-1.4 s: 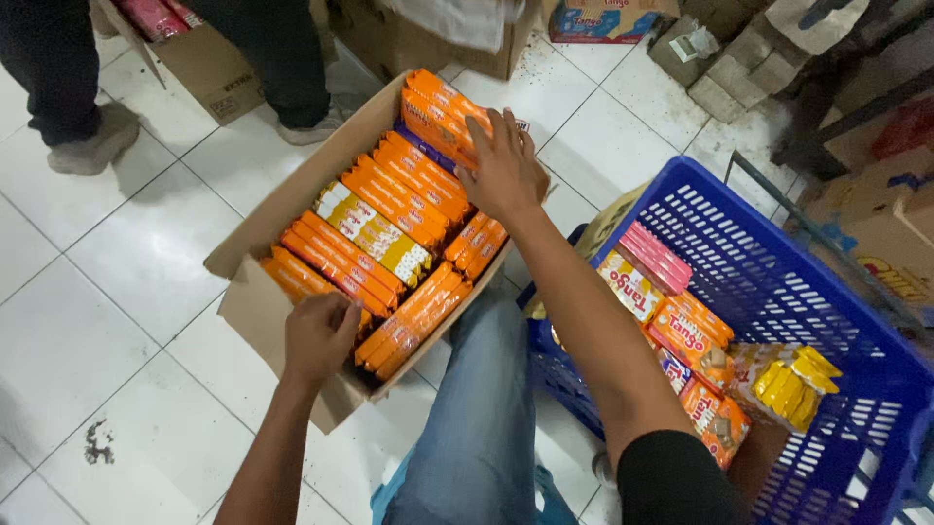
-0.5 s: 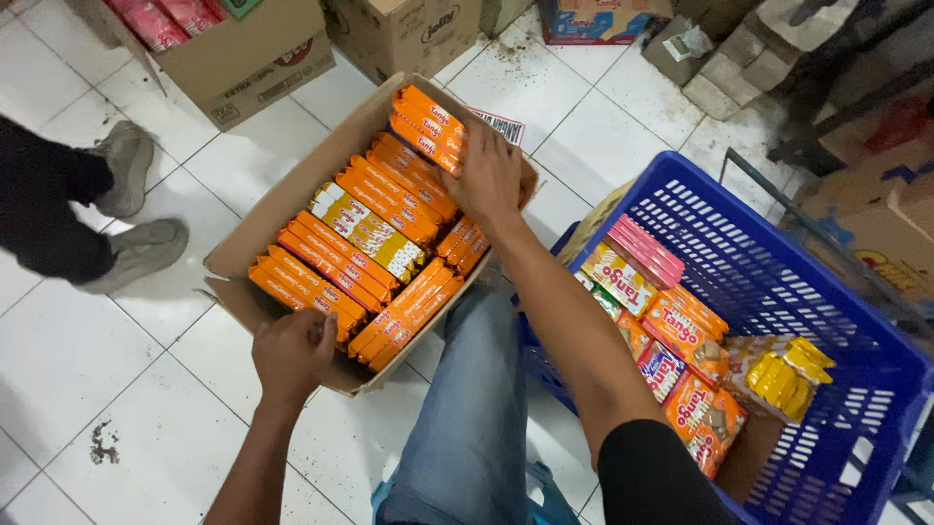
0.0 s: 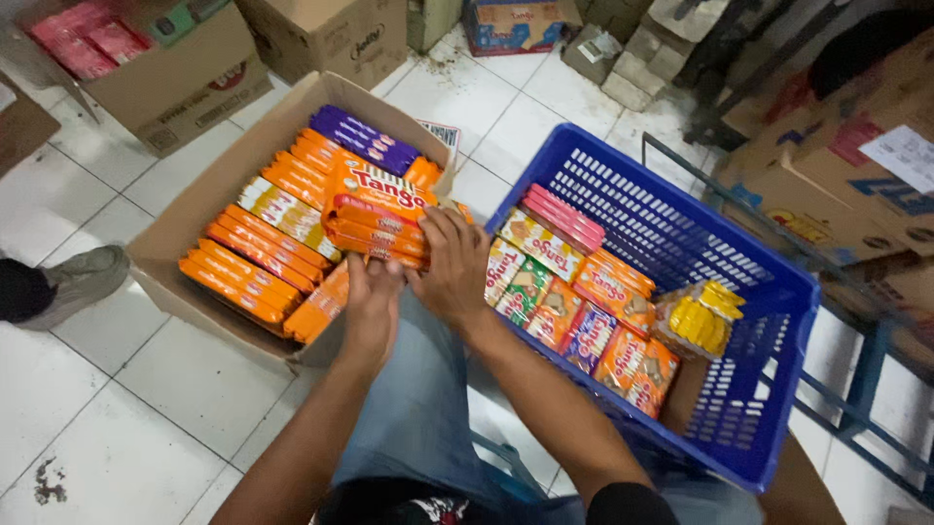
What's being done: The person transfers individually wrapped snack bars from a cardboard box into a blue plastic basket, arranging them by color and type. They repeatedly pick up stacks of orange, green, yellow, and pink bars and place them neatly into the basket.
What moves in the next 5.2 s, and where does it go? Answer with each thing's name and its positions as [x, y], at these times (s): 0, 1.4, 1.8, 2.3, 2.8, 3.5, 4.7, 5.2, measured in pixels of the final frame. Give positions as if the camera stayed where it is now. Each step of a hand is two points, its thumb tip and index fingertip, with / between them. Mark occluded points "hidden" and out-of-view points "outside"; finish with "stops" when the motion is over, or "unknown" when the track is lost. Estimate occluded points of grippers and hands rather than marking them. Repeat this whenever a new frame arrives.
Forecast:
stack of orange Tango wafer packs: [382, 209] [659, 262] [637, 269] [634, 275] [633, 275] [644, 274] [632, 272] [632, 272]
left hand: [400, 271]/[371, 237] [567, 306]/[563, 270] [567, 305]/[564, 270] [567, 311]/[564, 275] [568, 311]/[559, 276] [564, 316]/[555, 281] [540, 382]/[536, 352] [286, 311]/[281, 282]
right hand: [400, 263]/[418, 225] [654, 273]/[659, 244] [633, 285]/[636, 256] [626, 286]/[631, 262] [617, 293]/[630, 262] [625, 289]/[628, 258] [696, 431]/[695, 428] [634, 397]/[630, 393]

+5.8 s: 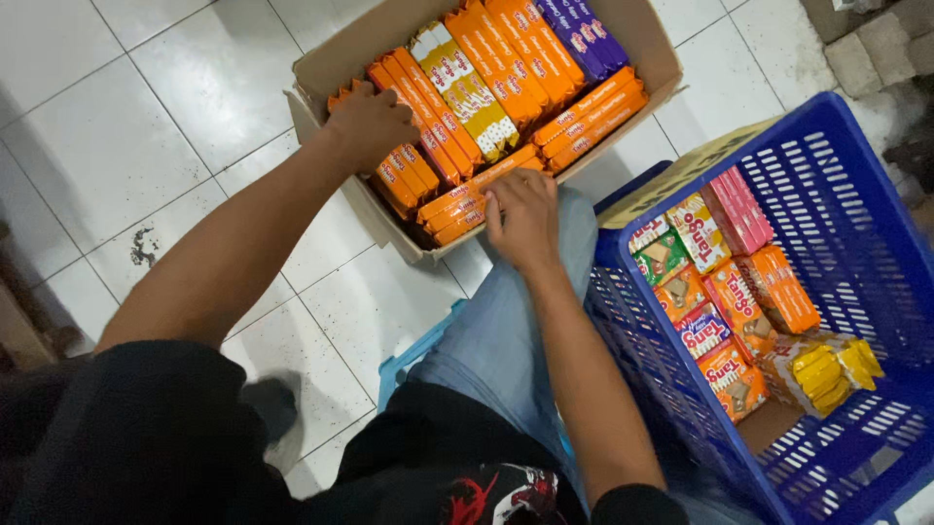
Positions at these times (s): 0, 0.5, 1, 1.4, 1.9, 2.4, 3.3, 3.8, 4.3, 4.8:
stack of orange Tango wafer packs: [387, 153] [383, 152] [395, 106] [588, 89] [769, 308] [769, 301] [640, 236] [653, 243] [627, 241] [626, 243]
left hand: [377, 164]/[415, 146] [385, 164]/[414, 160] [373, 128]/[414, 112] [564, 155]/[566, 61] [758, 340]/[780, 270] [720, 271]/[745, 230] [650, 219]/[693, 183] [649, 262]/[652, 247] [626, 259]/[663, 233] [620, 263]/[659, 233]
right hand: [493, 202]/[484, 196] [490, 198]/[484, 200] [488, 198]/[486, 201] [555, 217]/[593, 176] [769, 411]/[778, 329] [774, 331]/[744, 300] [631, 242]/[645, 254] [690, 368]/[672, 349] [687, 361]/[680, 350] [686, 361]/[674, 351]

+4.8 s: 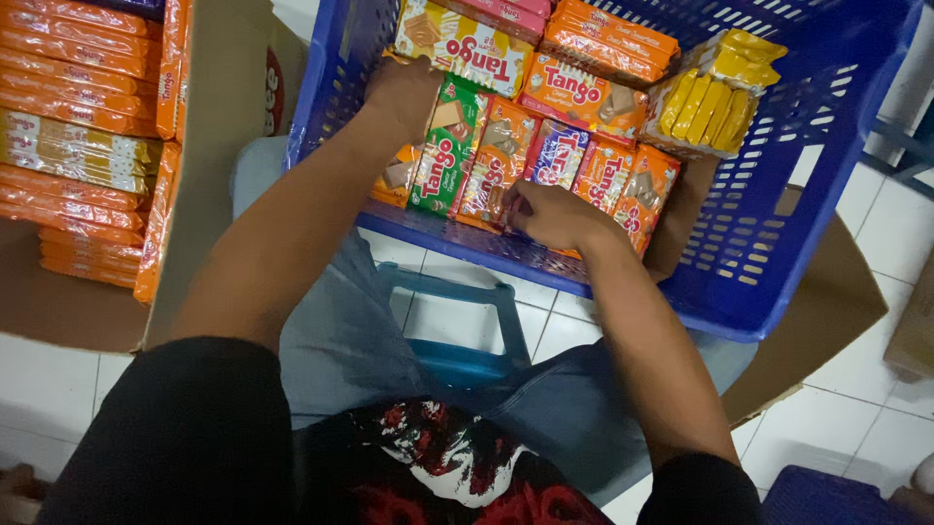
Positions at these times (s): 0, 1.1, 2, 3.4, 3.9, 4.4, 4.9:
stack of orange Tango wafer packs: [158, 219] [158, 219] [158, 219] [193, 211] [201, 213] [183, 217] [73, 241]
left hand: [423, 153]/[439, 88] [411, 185]/[408, 189] [431, 221]/[436, 188] [206, 274]/[171, 247] [212, 284]/[178, 244] [200, 276]/[165, 251] [55, 292]/[22, 266]
right hand: [515, 225]/[509, 217] [513, 236]/[506, 223] [514, 229]/[510, 220] [181, 274]/[153, 265] [230, 273]/[188, 268] [230, 267]/[194, 266] [210, 266]/[154, 260]

